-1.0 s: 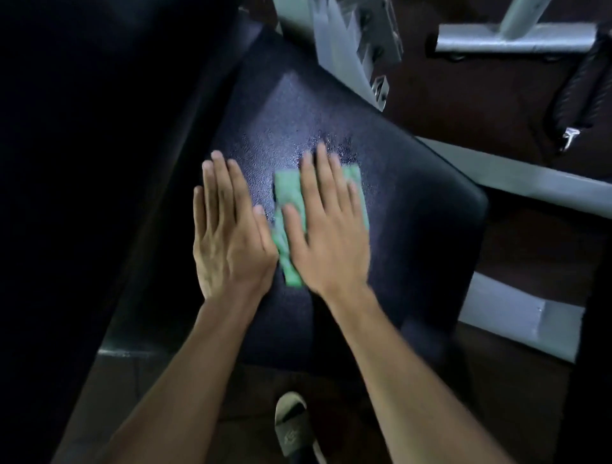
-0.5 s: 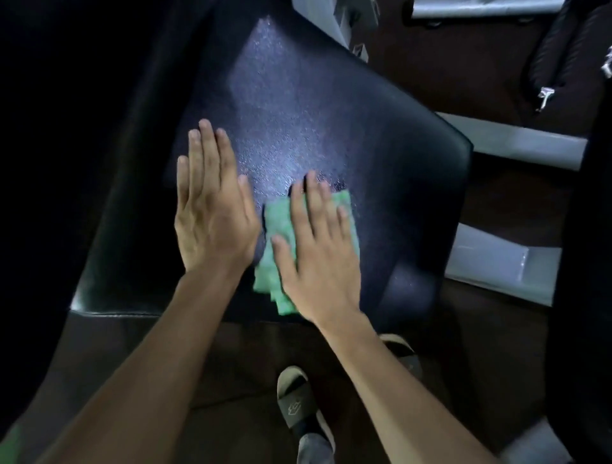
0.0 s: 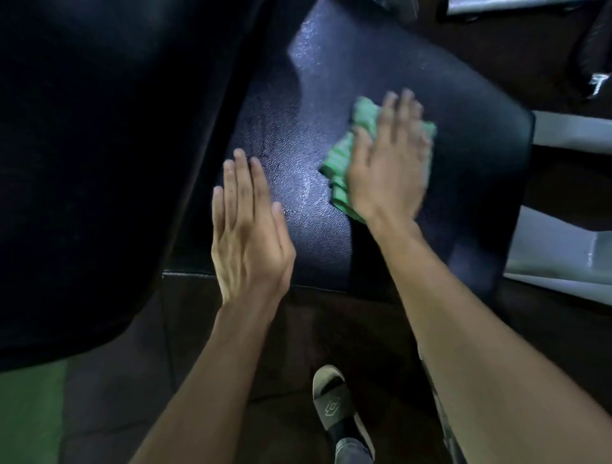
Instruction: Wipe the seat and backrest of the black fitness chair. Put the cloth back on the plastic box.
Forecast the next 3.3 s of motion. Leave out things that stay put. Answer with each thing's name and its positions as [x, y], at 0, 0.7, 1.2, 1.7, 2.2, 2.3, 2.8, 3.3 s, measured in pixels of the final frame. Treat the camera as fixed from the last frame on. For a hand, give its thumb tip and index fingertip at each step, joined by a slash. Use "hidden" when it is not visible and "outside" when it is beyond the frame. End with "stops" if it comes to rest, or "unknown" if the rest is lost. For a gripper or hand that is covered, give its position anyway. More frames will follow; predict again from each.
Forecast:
green cleaning cloth: [371, 158] [357, 217] hidden hidden hidden hidden hidden hidden
left hand: [270, 204]/[245, 160] [271, 250]/[242, 207] unknown
right hand: [368, 131]/[399, 97] [377, 186]/[373, 158] unknown

